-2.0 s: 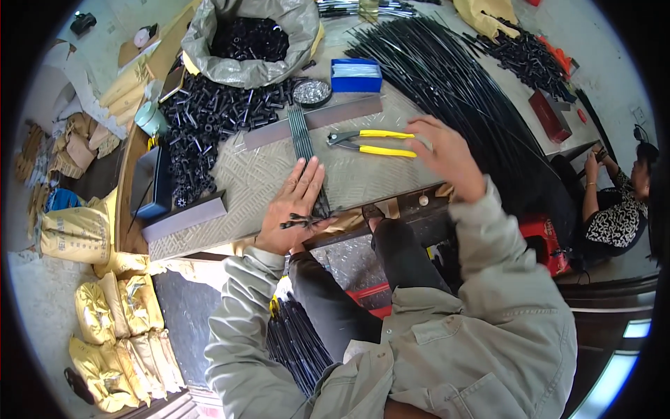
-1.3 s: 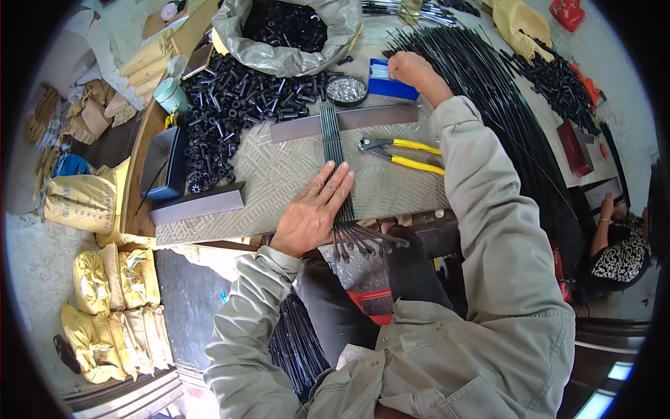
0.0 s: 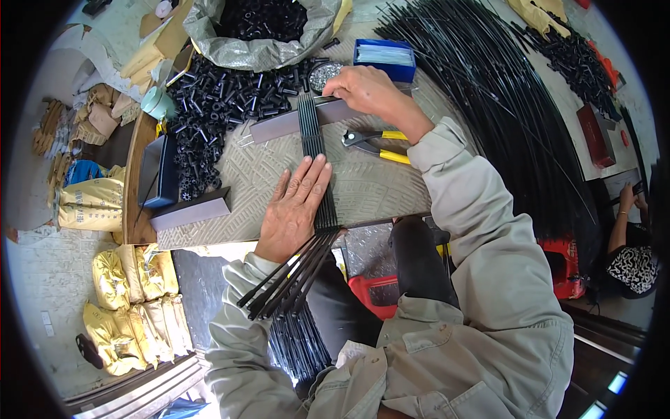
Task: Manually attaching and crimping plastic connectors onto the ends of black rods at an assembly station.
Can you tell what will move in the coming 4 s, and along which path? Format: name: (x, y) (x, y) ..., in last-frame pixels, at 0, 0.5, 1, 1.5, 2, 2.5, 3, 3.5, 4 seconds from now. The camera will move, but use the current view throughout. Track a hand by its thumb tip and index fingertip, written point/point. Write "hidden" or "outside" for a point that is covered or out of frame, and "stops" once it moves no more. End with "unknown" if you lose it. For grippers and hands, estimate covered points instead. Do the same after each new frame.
bundle of black rods: (322, 199) (324, 201) (326, 203) (327, 206) (329, 217) stops
right hand: (338, 93)/(328, 92) (331, 92)/(328, 92) (329, 90)/(326, 89) (335, 77)/(331, 74) (395, 47)/(391, 44) (344, 95)/(333, 95) (344, 94)/(332, 96) (347, 93)/(339, 95) (327, 93)/(325, 94)

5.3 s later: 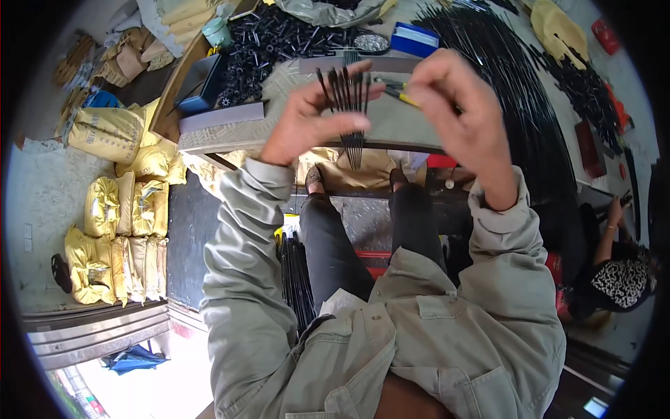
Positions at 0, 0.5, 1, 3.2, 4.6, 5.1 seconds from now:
bundle of black rods: (351, 110) (356, 125) (358, 119) (307, 158) (388, 278) (383, 248)
left hand: (368, 118)/(368, 66) (366, 92)/(378, 70) (374, 106)/(385, 86) (322, 172)/(305, 147) (384, 229)/(402, 227) (385, 205)/(393, 200)
right hand: (419, 85)/(410, 69) (402, 96)/(385, 77) (408, 93)/(400, 77) (445, 276)/(439, 255) (406, 229)/(386, 219) (405, 189)/(403, 184)

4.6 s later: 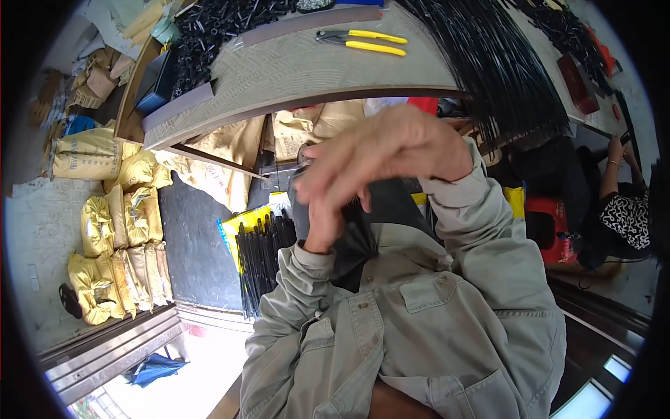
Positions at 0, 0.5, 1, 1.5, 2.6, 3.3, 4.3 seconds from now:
bundle of black rods: (354, 230) (349, 200) (329, 197) (323, 178) (325, 203) (330, 207) (325, 195)
thin metal wire: hidden (330, 144) (322, 147) (318, 142) (314, 152) (311, 150) (314, 145)
thin metal wire: hidden (328, 139) (319, 142) (318, 137) (308, 147) (305, 146) (309, 141)
black plastic stepped cap connector: hidden hidden hidden hidden (259, 46) (322, 57) hidden
left hand: (338, 174)/(362, 171) (343, 152)/(353, 146) (326, 155)/(337, 150) (325, 146)/(336, 143) (320, 161)/(330, 156) (320, 159)/(332, 156) (320, 150)/(331, 150)
right hand: (348, 163)/(317, 153) (359, 129)/(357, 124) outside outside (262, 50)/(255, 35) (309, 63)/(318, 52) (226, 28)/(220, 26)

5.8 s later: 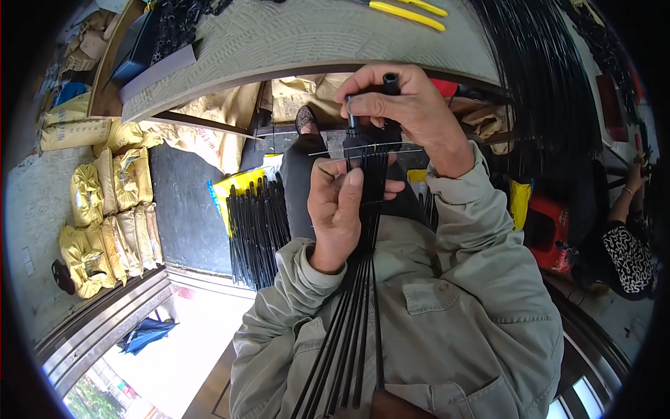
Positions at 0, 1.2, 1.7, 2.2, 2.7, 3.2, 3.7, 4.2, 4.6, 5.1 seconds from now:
bundle of black rods: (366, 236) (366, 249) (365, 249) (352, 249) (352, 248) (356, 252) (350, 257) (350, 260) (349, 263) (343, 260)
thin metal wire: (377, 154) (377, 163) (373, 165) (333, 157) (333, 158) (345, 164) (324, 167) (323, 172) (311, 182) (331, 162)
thin metal wire: (356, 148) (361, 157) (357, 159) (335, 149) (331, 150) (342, 155) (322, 162) (320, 167) (309, 176) (327, 160)
black plastic sleeve connector: (353, 124) (346, 162) (337, 169) (309, 148) (308, 149) (314, 156) (293, 163) (290, 170) (297, 172) (307, 164)
black plastic stepped cap connector: (392, 89) (355, 112) (353, 118) (392, 171) (392, 172) (377, 175) (357, 190) (361, 192) (361, 189) (340, 163)
left hand: (354, 170)/(354, 160) (355, 183)/(342, 161) (352, 183)/(335, 161) (323, 176)/(312, 155) (322, 179)/(308, 157) (318, 184)/(303, 161) (296, 187)/(295, 165) (290, 194)/(296, 169) (295, 197)/(301, 173) (303, 183)/(302, 156)
right hand: (351, 106)/(342, 100) (315, 142)/(341, 131) (316, 155)/(336, 139) (366, 147)/(348, 136) (372, 142)/(355, 136) (333, 193)/(337, 189) (314, 196)/(317, 178) (316, 202)/(317, 192) (318, 202)/(318, 196) (404, 130)/(378, 126)

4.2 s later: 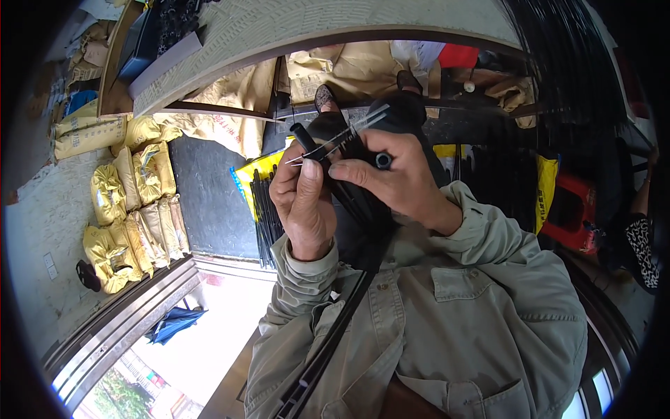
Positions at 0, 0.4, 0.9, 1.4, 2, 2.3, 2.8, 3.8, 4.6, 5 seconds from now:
bundle of black rods: (375, 236) (373, 239) (367, 235) (362, 249) (364, 242) (365, 241) (365, 239) (364, 241) (360, 242) (357, 242)
thin metal wire: (340, 141) (329, 153) (349, 131) (353, 147) (352, 140) (341, 141) (330, 143) (324, 145) (312, 162) (331, 160)
thin metal wire: (337, 136) (326, 147) (345, 129) (349, 143) (348, 137) (337, 136) (327, 139) (319, 138) (304, 157) (324, 155)
black plastic sleeve connector: (306, 141) (313, 144) (323, 134) (343, 136) (334, 131) (333, 129) (323, 130) (293, 155) (283, 166) (275, 171)
black plastic stepped cap connector: (383, 160) (383, 159) (358, 130) (322, 91) (307, 98) (314, 97) (297, 103) (267, 128) (256, 135) (246, 143)
left hand: (306, 166)/(312, 140) (312, 170)/(318, 144) (321, 155)/(318, 127) (347, 162)/(339, 146) (343, 154)/(332, 131) (338, 153)/(324, 126) (329, 159)/(318, 135) (282, 181)/(293, 148) (274, 188)/(290, 146) (263, 193)/(287, 151)
right hand: (335, 173)/(336, 163) (338, 174)/(337, 168) (424, 89)/(395, 89) (311, 122)/(284, 91) (326, 122)/(265, 75) (325, 115)/(268, 75) (315, 140)/(263, 89) (321, 167)/(323, 161) (309, 185)/(313, 176) (307, 183)/(297, 177)

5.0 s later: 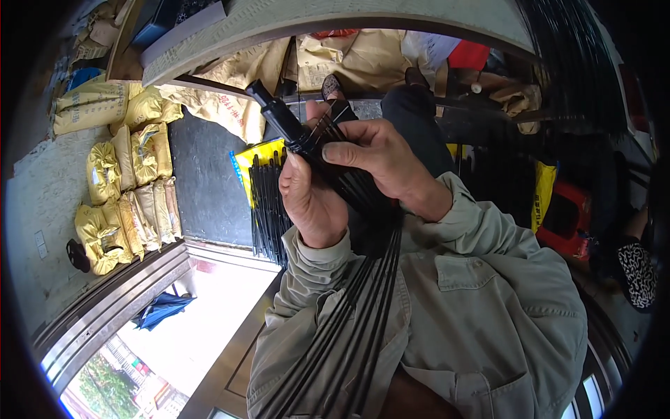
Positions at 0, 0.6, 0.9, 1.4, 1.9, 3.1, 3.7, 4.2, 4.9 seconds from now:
bundle of black rods: (377, 218) (336, 138) (258, 165) (250, 196) (251, 196) (249, 200) (255, 203) (279, 200) (320, 160)
thin metal wire: (362, 129) (415, 124) (326, 142) (312, 151) (299, 159) hidden (311, 184) (338, 179) (375, 172)
thin metal wire: (355, 123) (412, 118) (322, 137) (306, 148) (292, 158) hidden (306, 182) (334, 172) (373, 158)
black plastic sleeve connector: (298, 138) (350, 105) (291, 137) (276, 166) (267, 168) (270, 184) (281, 190) (308, 188) hidden
black plastic stepped cap connector: (272, 107) (355, 65) (256, 118) (233, 149) (226, 159) (227, 179) (243, 185) (276, 181) (347, 156)
left hand: (285, 159)/(312, 121) (378, 165)/(309, 102) (298, 156)/(269, 135) (269, 184)/(260, 157) (267, 181)/(266, 155) (254, 202)/(264, 164) (266, 214)/(287, 169) (324, 193)/(323, 165) (372, 164)/(365, 156)
right hand: (330, 154)/(318, 149) (352, 147)/(353, 121) (319, 158)/(317, 139) (299, 178)/(300, 162) (291, 183)/(294, 165) (297, 189)/(296, 172) (308, 203)/(308, 166) (321, 189)/(299, 143) outside

